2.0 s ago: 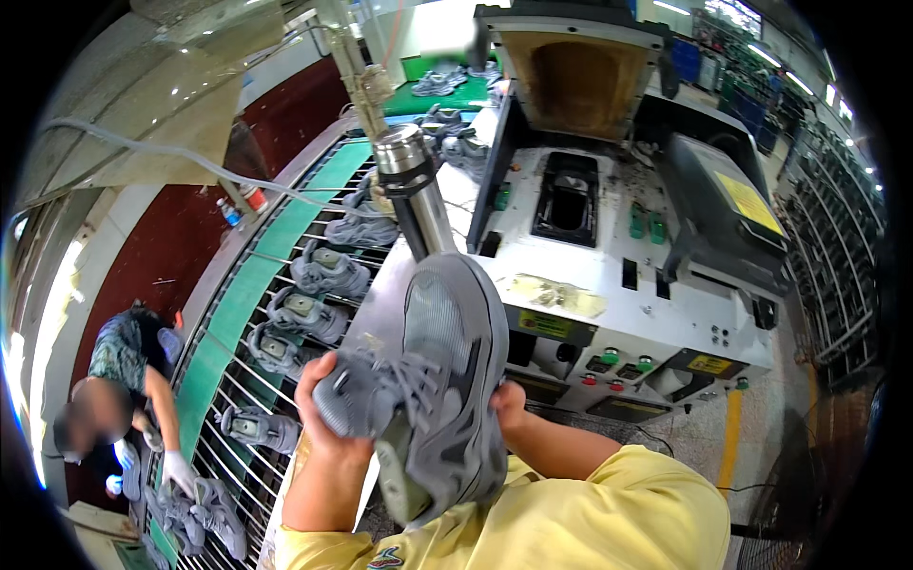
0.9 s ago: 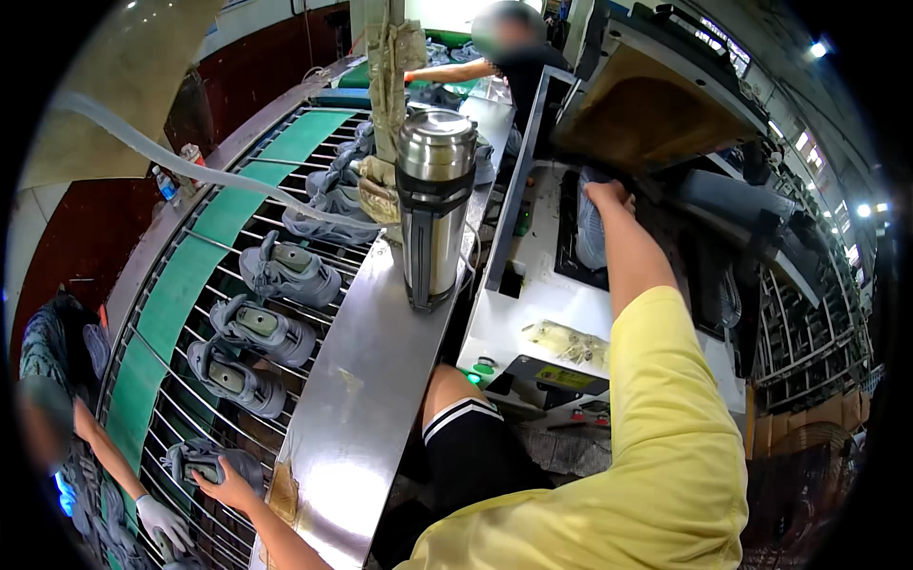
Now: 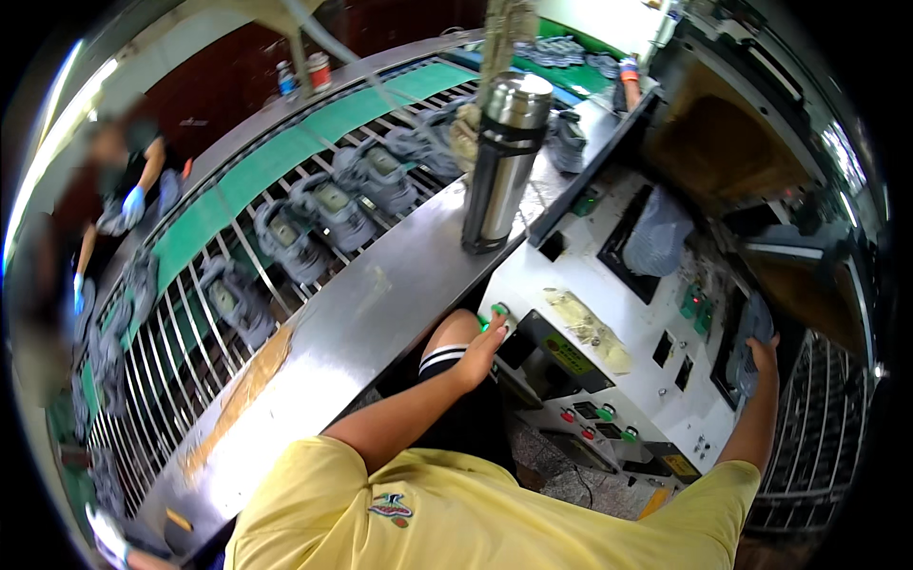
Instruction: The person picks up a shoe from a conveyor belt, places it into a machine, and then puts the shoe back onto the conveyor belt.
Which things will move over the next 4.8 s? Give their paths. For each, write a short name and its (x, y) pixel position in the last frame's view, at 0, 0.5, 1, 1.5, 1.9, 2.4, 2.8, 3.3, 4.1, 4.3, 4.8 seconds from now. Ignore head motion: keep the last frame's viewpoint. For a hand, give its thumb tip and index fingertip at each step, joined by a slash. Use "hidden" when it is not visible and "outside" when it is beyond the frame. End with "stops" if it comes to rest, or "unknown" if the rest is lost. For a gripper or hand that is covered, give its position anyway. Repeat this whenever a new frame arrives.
grey sneaker: (749, 345) (748, 331) (717, 383) (186, 475) (144, 377) (170, 352) (187, 352) stops
left hand: (500, 328)/(503, 318) (357, 388)/(365, 389) (448, 412)/(461, 389) (255, 446)/(256, 407) (172, 378)/(165, 368) (184, 359)/(168, 351) (211, 410)/(204, 411) (212, 416)/(205, 415) (211, 417)/(205, 417) (210, 418)/(203, 418) (216, 406)/(207, 408)
right hand: (751, 340)/(776, 331) (747, 323)/(775, 337) (716, 432)/(716, 405) (409, 442)/(379, 420) (547, 434)/(549, 434) (539, 466)/(543, 470) (526, 469)/(527, 474) (520, 470)/(525, 474) (524, 470)/(527, 474) (523, 470)/(527, 473) (517, 464)/(521, 469)

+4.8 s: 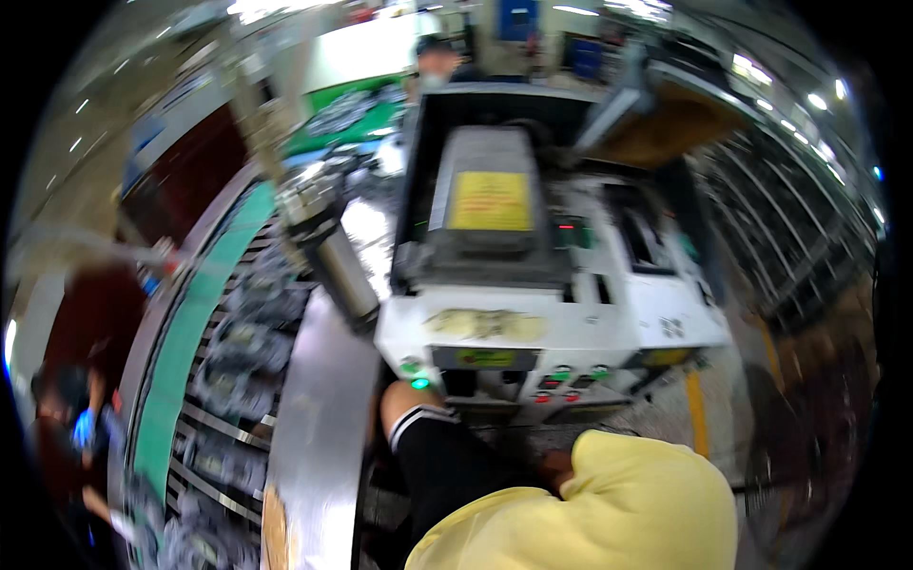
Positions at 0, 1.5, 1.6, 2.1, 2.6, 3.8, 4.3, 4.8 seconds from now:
grey sneaker: hidden hidden hidden (510, 203) (522, 204) (298, 494) outside outside
grey sneaker: (207, 546) (207, 546) (207, 546) (207, 546) (207, 546) (207, 546) (207, 546) (203, 490)
left hand: outside outside outside outside (268, 557)/(259, 562) (295, 556)/(266, 515) outside (218, 491)/(194, 493)
right hand: (536, 461)/(544, 461) (542, 462)/(548, 463) (536, 467)/(543, 464) (536, 455)/(539, 454) (501, 177)/(517, 161) (312, 465)/(296, 460) (354, 490)/(345, 487) (437, 402)/(434, 400)

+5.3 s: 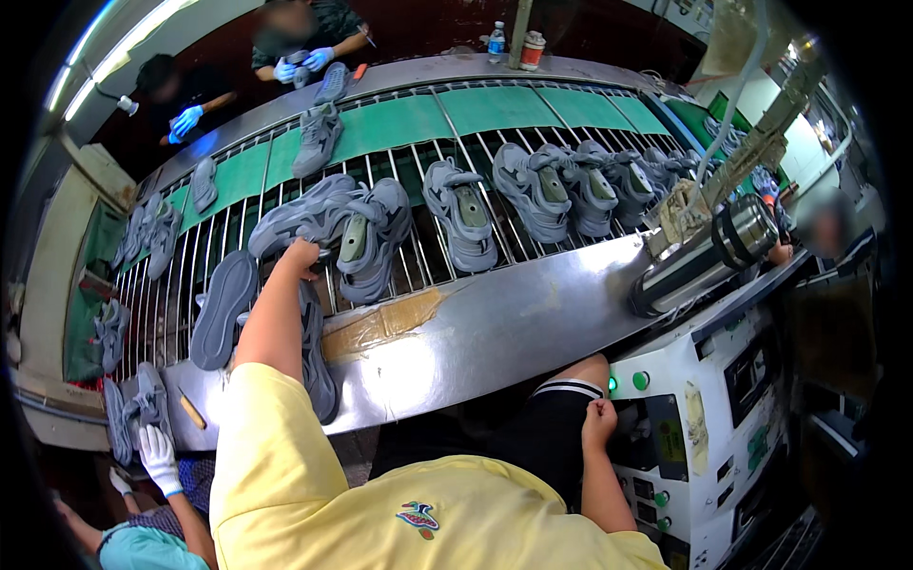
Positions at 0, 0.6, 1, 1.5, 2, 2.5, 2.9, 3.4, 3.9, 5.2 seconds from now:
grey sneaker: (302, 217) (290, 205) (310, 237) (319, 215) (307, 208) (306, 204) (367, 288) (519, 491) (699, 426) (774, 379)
left hand: (313, 241)/(311, 246) (249, 188)/(247, 195) (258, 155)/(247, 164) (306, 183)/(265, 195) (313, 235)/(312, 195) (307, 223)/(300, 178) (356, 296)/(363, 229) (510, 499)/(556, 446) (559, 346)/(560, 341) (626, 374)/(627, 385)
right hand: (592, 404)/(591, 405) (577, 403)/(578, 401) (537, 402)/(535, 399) (575, 429)/(575, 427) (582, 420)/(582, 422) (574, 410)/(574, 407) (453, 346)/(468, 260) (531, 485)/(567, 366) (701, 470)/(730, 439) (642, 492)/(645, 490)

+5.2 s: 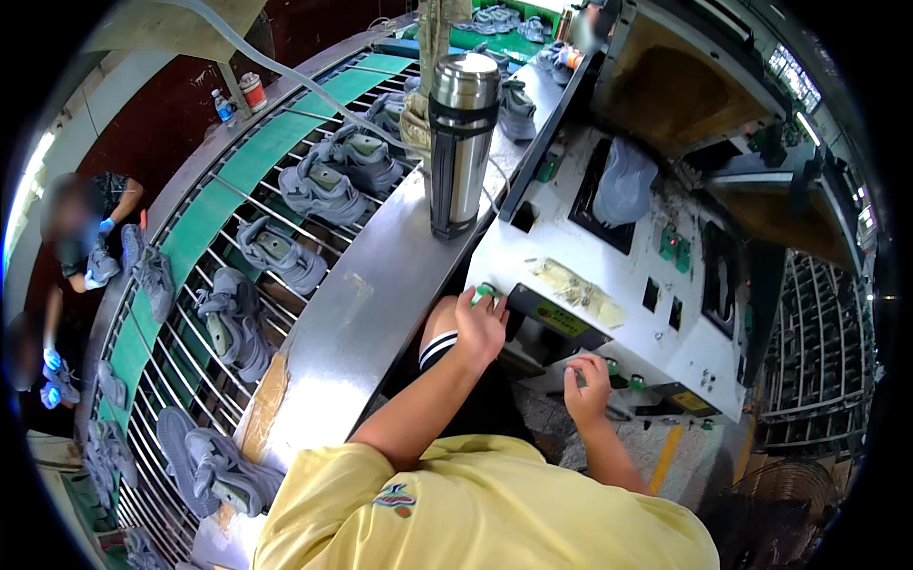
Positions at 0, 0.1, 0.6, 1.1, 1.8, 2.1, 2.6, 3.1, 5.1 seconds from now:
grey sneaker: (231, 473) (231, 473) (231, 473) (231, 473) (231, 476) (210, 422) (209, 378) stops
grey sneaker: (235, 323) (235, 323) (240, 316) (239, 324) (245, 303) stops
grey sneaker: (184, 457) (184, 457) (184, 457) (184, 457) (184, 457) (184, 457) (181, 451) (177, 464) (731, 267)
left hand: (470, 288)/(492, 292) (473, 294)/(494, 299) (234, 319)/(209, 308) (243, 322)/(212, 322) (271, 489)/(242, 502) (231, 431)/(205, 439) (205, 455)/(171, 440) (166, 455)/(145, 452) (353, 379)/(353, 380)
right hand: (571, 370)/(572, 366) (560, 384)/(561, 382) (466, 375)/(468, 376) (468, 366)/(472, 369) (464, 363)/(467, 365) (467, 364)/(470, 366) (471, 364)/(474, 366) (464, 369)/(469, 369) (736, 252)/(750, 248)

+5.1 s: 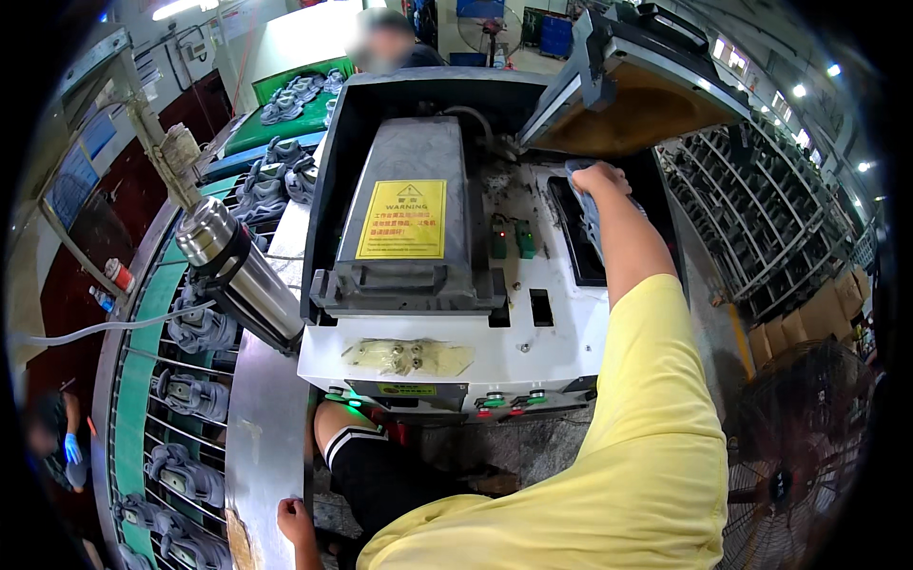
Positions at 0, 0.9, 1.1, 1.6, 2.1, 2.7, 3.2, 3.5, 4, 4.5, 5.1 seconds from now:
grey sneaker: hidden hidden hidden hidden (406, 225) (428, 207) (344, 307) (215, 531) outside outside outside
left hand: (295, 503)/(296, 504) (436, 445)/(436, 438) (523, 438)/(525, 434) (427, 428)/(430, 425) (277, 538)/(282, 536) (279, 528)/(290, 531) (273, 507)/(268, 482) outside/(223, 538) outside (174, 569)/outside (131, 499)/(133, 501)
right hand: (586, 190)/(602, 174) (606, 255)/(618, 233) (674, 360)/(673, 368) (546, 425)/(550, 423) (392, 283)/(401, 248) (412, 184)/(457, 159) (390, 323)/(375, 278) (222, 517)/(197, 486) (299, 411)/(286, 393) (331, 362)/(311, 328) (343, 340)/(337, 338)

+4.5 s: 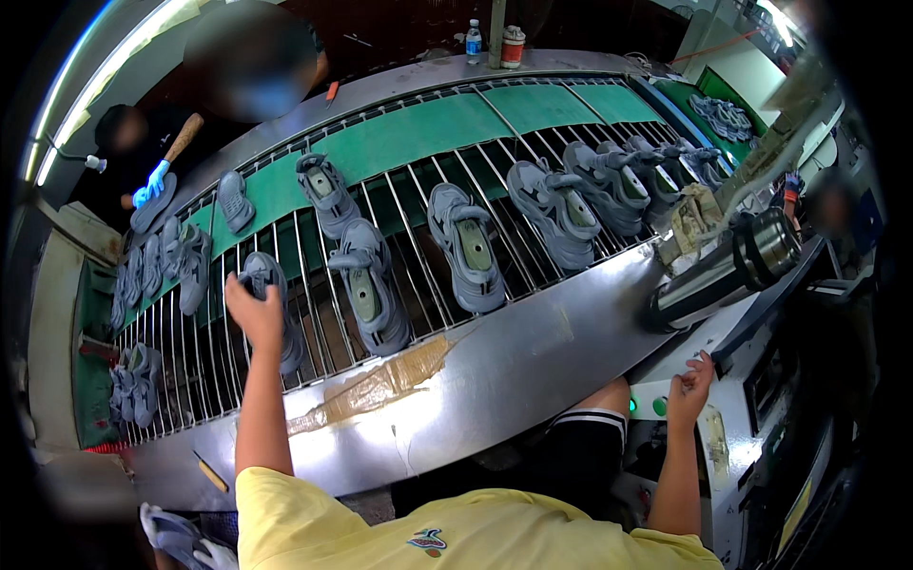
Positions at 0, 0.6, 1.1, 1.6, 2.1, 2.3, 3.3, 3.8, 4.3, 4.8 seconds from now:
grey sneaker: hidden hidden hidden hidden hidden hidden (774, 490) (778, 478) (801, 512) (681, 440)
grey sneaker: (327, 194) (314, 187) (281, 302) (654, 388) (790, 378) (774, 372) (778, 368) hidden hidden hidden
left hand: (268, 286)/(228, 275) (308, 184)/(304, 185) (250, 359)/(260, 329) (562, 458)/(579, 405) (509, 398)/(511, 398) (510, 402)/(512, 401) (622, 391)/(629, 401) (418, 394)/(423, 388) (432, 405)/(443, 397) (559, 532)/(599, 462)
right hand: (677, 379)/(701, 352) (696, 379)/(696, 374) (470, 394)/(469, 349) (671, 415)/(651, 378) (807, 369)/(815, 371) (786, 347)/(798, 353) (776, 505)/(787, 512) (795, 469)/(802, 482) (782, 511)/(793, 529) (706, 492)/(707, 447)

